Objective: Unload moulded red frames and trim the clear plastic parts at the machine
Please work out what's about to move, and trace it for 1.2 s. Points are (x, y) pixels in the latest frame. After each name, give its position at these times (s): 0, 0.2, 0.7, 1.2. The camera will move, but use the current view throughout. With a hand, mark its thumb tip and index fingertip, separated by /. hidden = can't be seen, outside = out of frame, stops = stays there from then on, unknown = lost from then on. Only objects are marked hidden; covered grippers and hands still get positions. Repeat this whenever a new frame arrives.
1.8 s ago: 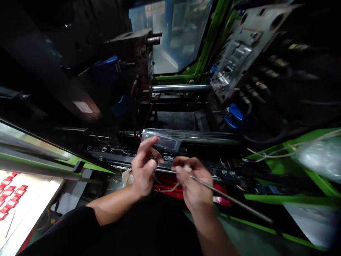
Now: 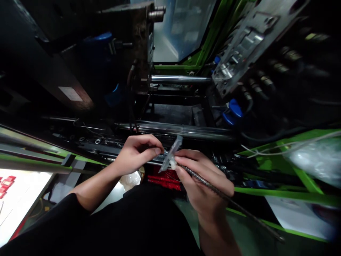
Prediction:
long metal rod with white tip: (226, 197) (231, 203) (217, 200) (166, 207)
clear plastic moulded part: (171, 154) (168, 158) (153, 164) (114, 196)
left hand: (161, 149)/(163, 152) (165, 150)/(165, 153) (151, 156)/(150, 160) (113, 181)/(114, 182)
right hand: (179, 165)/(175, 160) (177, 169)/(172, 166) (164, 175)/(157, 172) (131, 199)/(117, 202)

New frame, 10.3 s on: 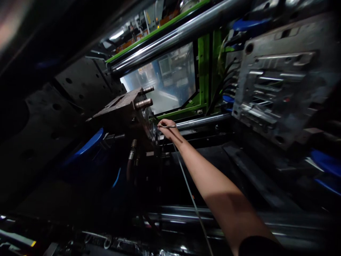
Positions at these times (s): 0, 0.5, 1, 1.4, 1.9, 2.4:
long metal rod with white tip: (168, 127) (290, 237) hidden hidden hidden hidden
clear plastic moulded part: (155, 129) (199, 199) hidden hidden hidden hidden
right hand: (159, 128)/(159, 128) (198, 185)/(197, 184) unknown

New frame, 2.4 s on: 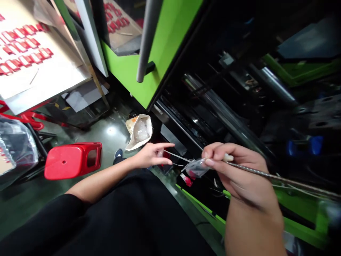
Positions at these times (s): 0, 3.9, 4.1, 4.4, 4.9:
long metal rod with white tip: (280, 179) (117, 120) (121, 120) (134, 127) (266, 208)
clear plastic moulded part: (196, 168) hidden hidden (93, 79) (230, 148)
right hand: (205, 160)/(216, 161) (115, 109)/(121, 115) (117, 110)/(124, 115) (127, 112)/(135, 115) (236, 163)/(244, 163)

